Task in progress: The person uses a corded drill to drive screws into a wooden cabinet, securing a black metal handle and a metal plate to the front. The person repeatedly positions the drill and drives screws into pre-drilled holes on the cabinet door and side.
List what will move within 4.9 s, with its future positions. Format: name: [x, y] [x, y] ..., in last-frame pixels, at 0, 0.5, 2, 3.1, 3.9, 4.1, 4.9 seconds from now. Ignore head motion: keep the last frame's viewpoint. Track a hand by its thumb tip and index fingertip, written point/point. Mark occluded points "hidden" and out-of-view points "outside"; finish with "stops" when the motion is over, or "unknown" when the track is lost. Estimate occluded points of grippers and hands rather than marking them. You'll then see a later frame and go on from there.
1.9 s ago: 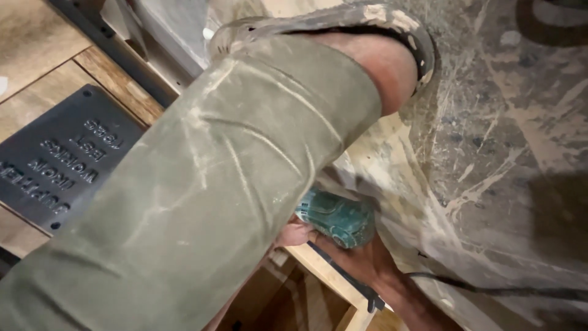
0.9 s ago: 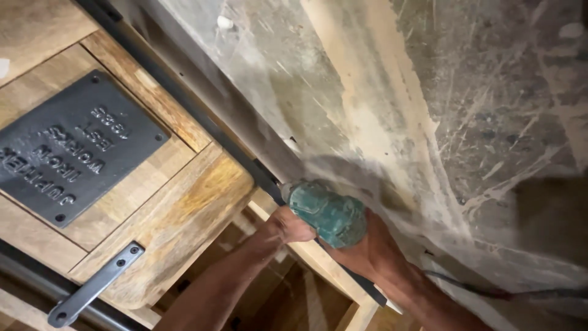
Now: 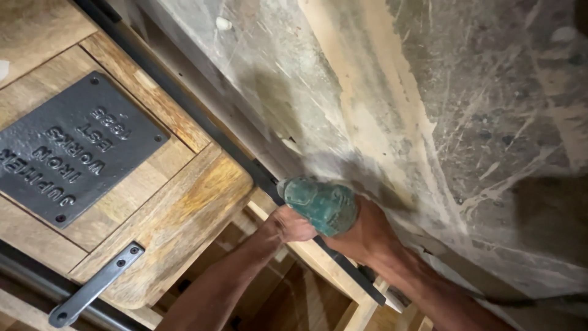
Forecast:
teal corded drill: [320, 205] [324, 207] outside outside outside outside outside
wooden sliding door with black plaque: [73, 152] [73, 152] [84, 176] [234, 274] [158, 228] [171, 239] [171, 239]
left hand: [327, 224]/[340, 212] [328, 223]/[341, 210] [147, 301]/[111, 300] outside outside/[248, 315] [316, 298]/[314, 283] [435, 283]/[435, 273]
right hand: [321, 224]/[321, 208] [325, 225]/[331, 211] [549, 288]/[552, 295] [541, 289]/[548, 297] [546, 302]/[541, 294] [551, 304]/[547, 298] [555, 296]/[554, 286]

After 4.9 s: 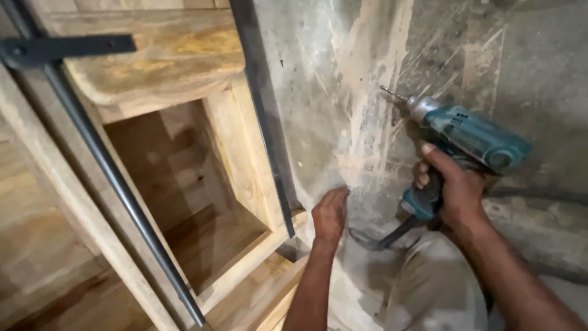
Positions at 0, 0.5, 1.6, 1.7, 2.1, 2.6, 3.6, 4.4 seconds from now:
teal corded drill: [467, 143] [467, 132] [393, 295] [400, 295] [404, 300] [416, 301] [472, 291] [443, 82]
small black screw: hidden hidden [321, 235] [321, 237] [318, 251] [327, 244] [405, 131] [294, 27]
left hand: [342, 199]/[346, 190] [345, 204]/[343, 200] [312, 236]/[322, 232] [313, 238]/[323, 232] [309, 250]/[319, 243] [318, 247]/[330, 237] [268, 137]/[266, 135] [277, 137]/[274, 129]
right hand: [427, 150]/[426, 153] [433, 132]/[429, 140] [368, 293]/[374, 274] [375, 292]/[382, 274] [382, 301]/[388, 280] [399, 301]/[394, 278] [395, 267]/[421, 246] [379, 109]/[376, 105]

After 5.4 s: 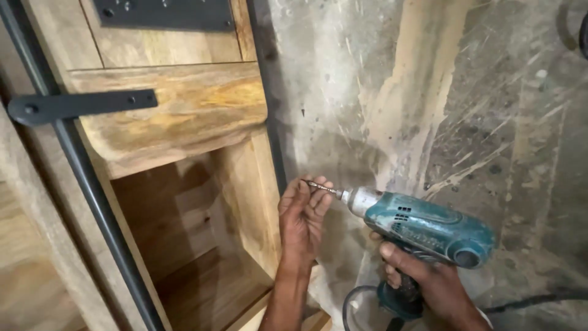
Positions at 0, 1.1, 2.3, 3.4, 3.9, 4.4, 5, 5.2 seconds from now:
teal corded drill: [424, 230] [347, 138] [333, 139] [328, 132] [331, 129] [348, 118] outside outside
wooden sliding door with black plaque: [164, 23] [164, 23] [164, 23] [164, 23] [164, 23] [164, 23] [164, 23] outside
small black screw: [308, 183] [293, 106] [287, 107] hidden hidden hidden hidden hidden
left hand: [301, 186]/[308, 178] [295, 178]/[299, 170] [298, 176]/[297, 170] [295, 182]/[295, 172] [296, 181]/[296, 172] [298, 179]/[303, 168] [192, 116]/[183, 84] [67, 102]/[54, 68]
right hand: [384, 251]/[376, 240] [330, 151]/[329, 155] [318, 157]/[318, 149] [319, 151]/[320, 142] [323, 145]/[325, 133] [342, 125]/[335, 134] outside outside

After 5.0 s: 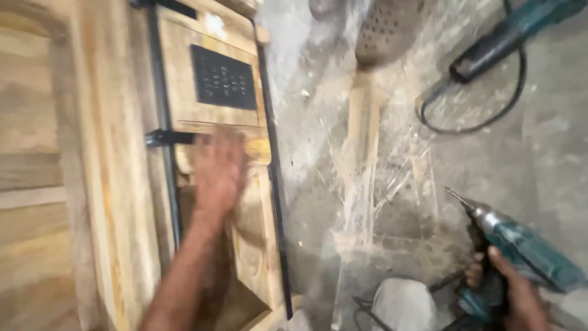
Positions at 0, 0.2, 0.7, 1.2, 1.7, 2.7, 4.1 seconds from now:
wooden sliding door with black plaque: [222, 79] [229, 81] [235, 161] [241, 223] [232, 143] [230, 107] [230, 107]
left hand: [242, 158]/[241, 142] [183, 146]/[181, 130] [195, 244]/[186, 226] outside/[195, 310] [188, 227]/[190, 215] outside [303, 186]/[300, 186]
right hand: [486, 253]/[477, 258] [492, 250]/[485, 249] [485, 249]/[480, 246] [493, 251]/[488, 251] [487, 248]/[480, 246] [492, 244]/[479, 251] [490, 243]/[470, 248]

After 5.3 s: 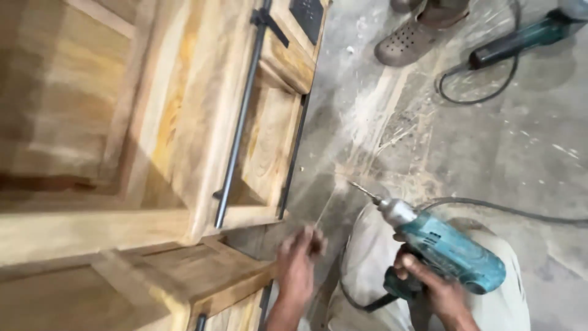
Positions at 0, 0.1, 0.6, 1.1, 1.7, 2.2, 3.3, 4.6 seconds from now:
teal corded drill: [443, 250] [440, 274] [368, 250] [385, 276] [380, 240] [342, 221] [329, 226] [360, 246]
small black screw: hidden hidden [259, 182] [307, 203] [328, 205] [316, 198] [306, 200] hidden
left hand: [307, 229]/[315, 231] [299, 217]/[309, 217] [250, 188]/[265, 181] [293, 201]/[302, 195] [324, 218]/[328, 213] [293, 198]/[288, 193] [290, 199]/[286, 195] [303, 216]/[303, 212]
right hand: [404, 256]/[401, 236] [388, 275]/[387, 250] [331, 257]/[328, 232] [348, 272]/[352, 252] [361, 246]/[356, 243] [332, 226]/[328, 228] [321, 230]/[318, 230] [344, 247]/[341, 246]

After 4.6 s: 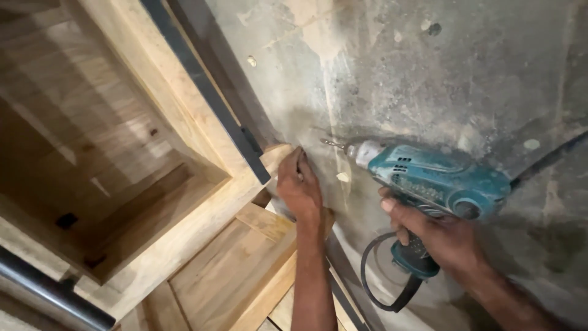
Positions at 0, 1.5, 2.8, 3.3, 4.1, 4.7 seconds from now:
teal corded drill: [432, 182] [392, 172] [350, 154] [344, 155] [337, 157] [335, 153]
small black screw: hidden [296, 158] [273, 147] [273, 149] [271, 150] hidden
left hand: [303, 156]/[300, 148] [301, 171]/[301, 162] [266, 184]/[272, 177] stops
right hand: [387, 204]/[385, 197] [386, 214]/[368, 195] [328, 184]/[330, 191] [324, 188]/[328, 189] [321, 189]/[323, 188] [320, 185]/[322, 186]

